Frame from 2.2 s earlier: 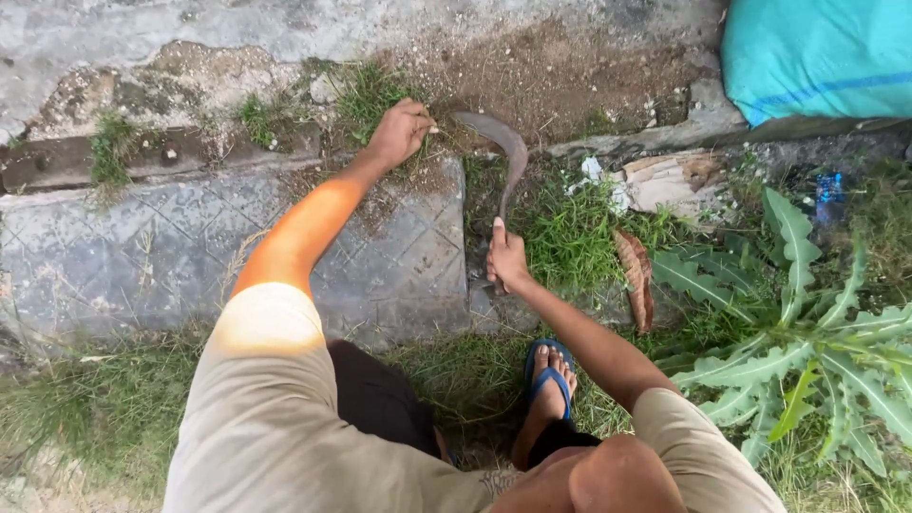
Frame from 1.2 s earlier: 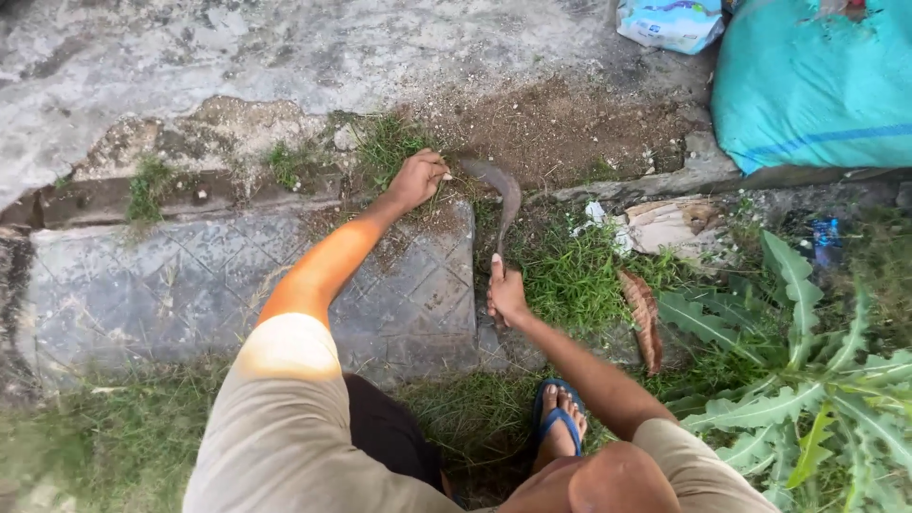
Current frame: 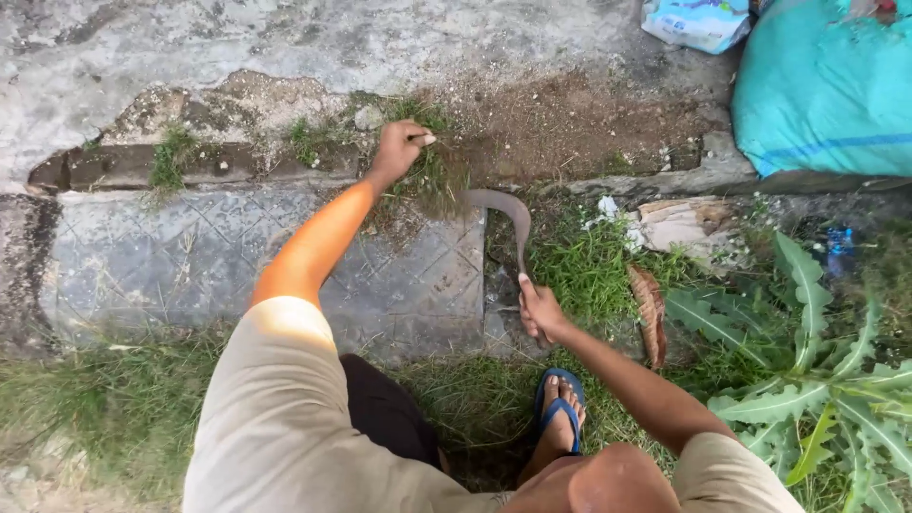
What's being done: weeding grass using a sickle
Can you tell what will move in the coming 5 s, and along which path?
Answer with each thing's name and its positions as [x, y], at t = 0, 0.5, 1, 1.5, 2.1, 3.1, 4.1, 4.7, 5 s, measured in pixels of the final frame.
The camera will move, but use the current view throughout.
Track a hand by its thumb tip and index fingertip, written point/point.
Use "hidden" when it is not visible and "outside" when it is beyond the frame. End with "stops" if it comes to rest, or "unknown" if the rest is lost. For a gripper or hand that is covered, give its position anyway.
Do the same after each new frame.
curved metal sickle: [522, 232] [554, 209] [560, 196] [528, 193] [521, 189] [824, 232] [793, 245] [678, 177] [622, 143]
grass clump with soily roots: [435, 171] [703, 105] [720, 147] [720, 147] [720, 147] [720, 147] [713, 125] hidden hidden
small tuft of grass: [426, 133] [426, 133] [426, 133] [448, 143] [461, 147] hidden hidden hidden hidden
left hand: [429, 137]/[433, 131] [682, 92]/[679, 45] [463, 186]/[470, 152] [445, 153]/[459, 155] [438, 145]/[457, 143] [766, 129]/[783, 89] [759, 111]/[759, 90] outside [597, 111]/[598, 90]
right hand: [525, 272]/[527, 301] [540, 256]/[530, 282] [536, 244]/[525, 269] [512, 247]/[509, 272] [519, 242]/[520, 269] [730, 250]/[697, 260] [716, 260]/[687, 265] [656, 238]/[637, 248] [581, 194]/[570, 213]

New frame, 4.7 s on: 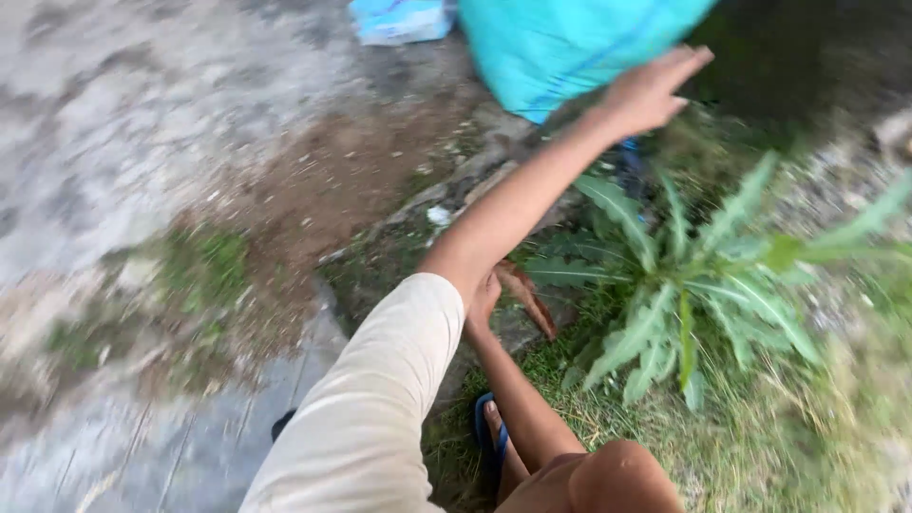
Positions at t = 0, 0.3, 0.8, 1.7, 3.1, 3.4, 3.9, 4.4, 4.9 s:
curved metal sickle: [475, 200] [408, 194] [319, 230] [315, 249] [302, 229] [300, 236] [310, 252] [311, 240] [273, 215]
bunch of green grass: [207, 266] [207, 266] [202, 234] [193, 242] [221, 229] [227, 244] [227, 243] [201, 258] [191, 236]
left hand: [691, 112]/[717, 65] [358, 185]/[346, 165] [239, 238]/[244, 238] [212, 257]/[212, 250] [203, 260]/[201, 242] [194, 261]/[196, 250] [227, 272]/[226, 255] [180, 272]/[168, 264] [135, 248]/[124, 239]
right hand: [492, 255]/[482, 271] [398, 257]/[398, 279] [345, 283]/[356, 307] [339, 294]/[351, 319] [317, 270]/[332, 293] [326, 278]/[348, 305] [330, 286]/[348, 309] [334, 273]/[348, 298] [292, 262]/[305, 282]

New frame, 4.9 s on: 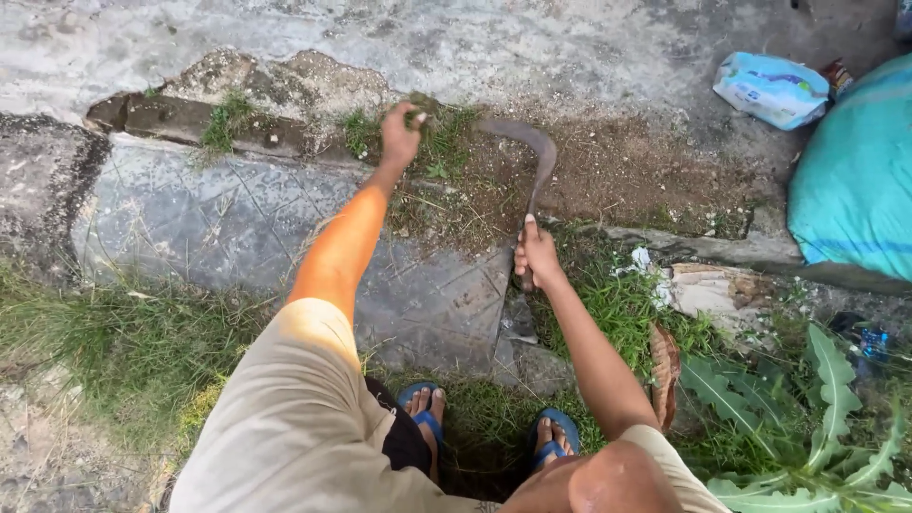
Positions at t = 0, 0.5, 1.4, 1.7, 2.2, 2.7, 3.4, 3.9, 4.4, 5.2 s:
curved metal sickle: [544, 165] [520, 155] [520, 173] [525, 172] [537, 192] [519, 165] [509, 155] [510, 168] [532, 197] [534, 184]
bunch of green grass: [439, 134] [448, 133] [439, 148] [440, 136] [432, 143] [431, 141] [424, 141] [431, 142] [433, 152] [449, 152]
left hand: [424, 118]/[423, 106] [449, 124]/[458, 118] [454, 170]/[448, 139] [437, 149]/[445, 141] [441, 144]/[442, 136] [428, 153]/[432, 141] [432, 155]/[434, 143] [434, 156]/[439, 147] [435, 151]/[438, 138] [450, 165]/[458, 155]
right hand: [526, 209]/[521, 230] [508, 202]/[502, 229] [516, 217]/[513, 242] [518, 223]/[515, 251] [536, 233]/[532, 258] [509, 213]/[508, 241] [506, 206]/[511, 237] [514, 216]/[517, 245] [540, 242]/[543, 272] [526, 233]/[523, 262]

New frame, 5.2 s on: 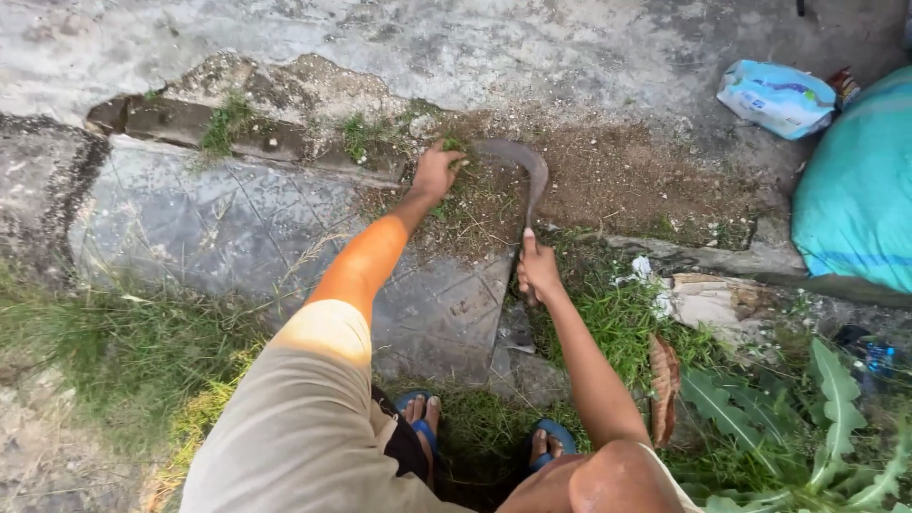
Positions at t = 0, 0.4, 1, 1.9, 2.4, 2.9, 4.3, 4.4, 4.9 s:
curved metal sickle: [537, 180] [538, 171] [545, 180] [526, 169] [556, 146] [571, 138] [829, 229] [769, 180] [598, 197]
bunch of green grass: [453, 147] [438, 143] [419, 121] [440, 145] [424, 118] [430, 121] hidden hidden hidden
left hand: [453, 160]/[462, 150] [438, 149]/[441, 139] [425, 126]/[425, 117] [433, 148]/[437, 143] [417, 116]/[405, 82] [445, 138]/[451, 123] outside [850, 250]/outside [524, 192]/[522, 169]
right hand: [529, 228]/[525, 257] [527, 223]/[524, 250] [540, 239]/[539, 269] [534, 222]/[536, 253] [573, 192]/[579, 220] [564, 202]/[562, 227] [758, 298]/[737, 318] [726, 273]/[699, 294] [590, 258]/[583, 285]

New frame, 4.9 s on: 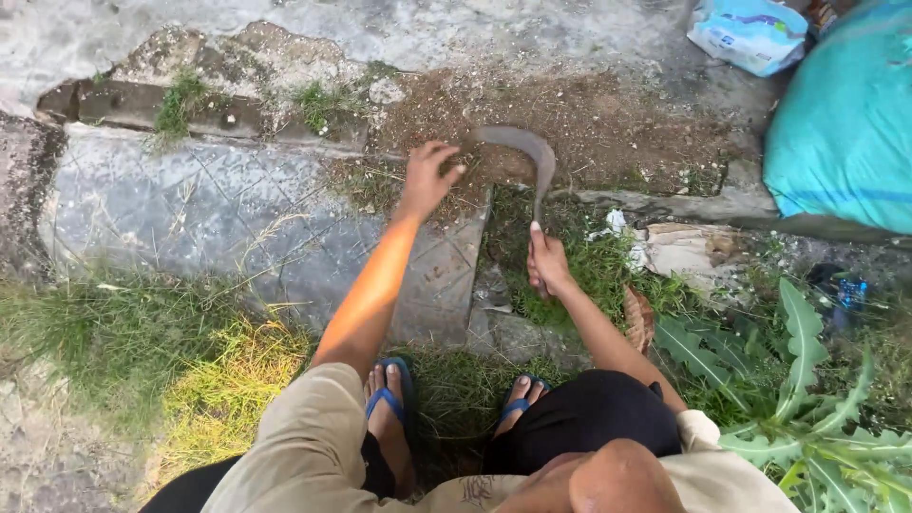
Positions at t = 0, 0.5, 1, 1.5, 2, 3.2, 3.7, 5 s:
curved metal sickle: [544, 171] [550, 176] [557, 194] [549, 181] [570, 180] [499, 164] [481, 160] [550, 248]
handful of loose grass scraps: [373, 185] [373, 185] [373, 185] [373, 185] [373, 185] [373, 185] [362, 179] [547, 196]
left hand: [469, 170]/[466, 147] [472, 158]/[471, 146] [457, 152]/[465, 146] [455, 149]/[464, 139] [435, 133]/[436, 126] [388, 132]/[387, 123] [369, 170]/[348, 155] [515, 185]/[515, 169]
right hand: [540, 231]/[536, 258] [542, 232]/[538, 260] [547, 240]/[548, 267] [531, 230]/[529, 257] [550, 238]/[544, 263] [511, 210]/[516, 238] [503, 204]/[514, 230] [542, 286]/[530, 316]

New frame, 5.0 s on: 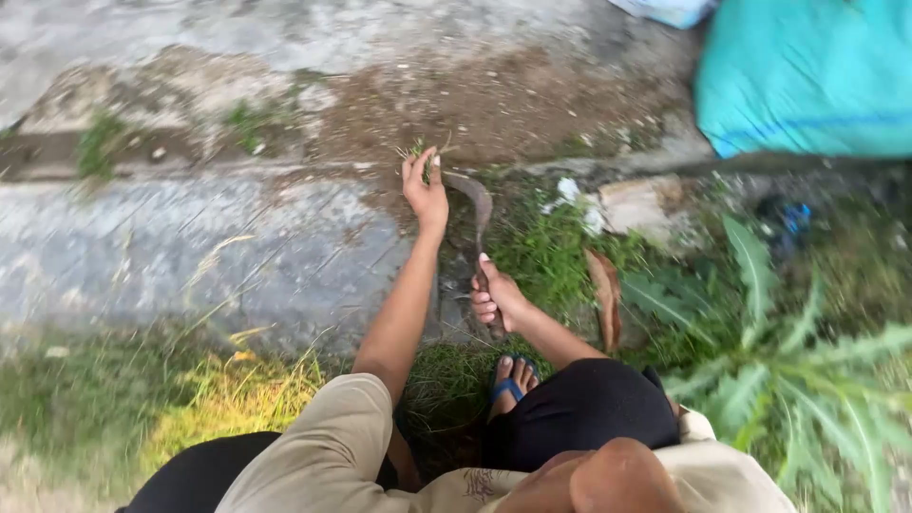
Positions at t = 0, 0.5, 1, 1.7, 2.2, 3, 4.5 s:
curved metal sickle: [482, 214] [826, 289] [720, 259] [473, 162] [540, 162] [638, 169] [633, 284]
left hand: [435, 160]/[430, 145] [887, 234]/outside [607, 174]/[615, 166] [390, 192]/[341, 179] [426, 178]/[396, 164] [480, 216]/[475, 196] [521, 272]/[536, 256]
right hand: [482, 252]/[477, 282] [766, 316]/[725, 321] [670, 303]/[640, 317] [484, 220]/[486, 244] [531, 230]/[522, 254] [612, 229]/[593, 252] [621, 328]/[608, 341]

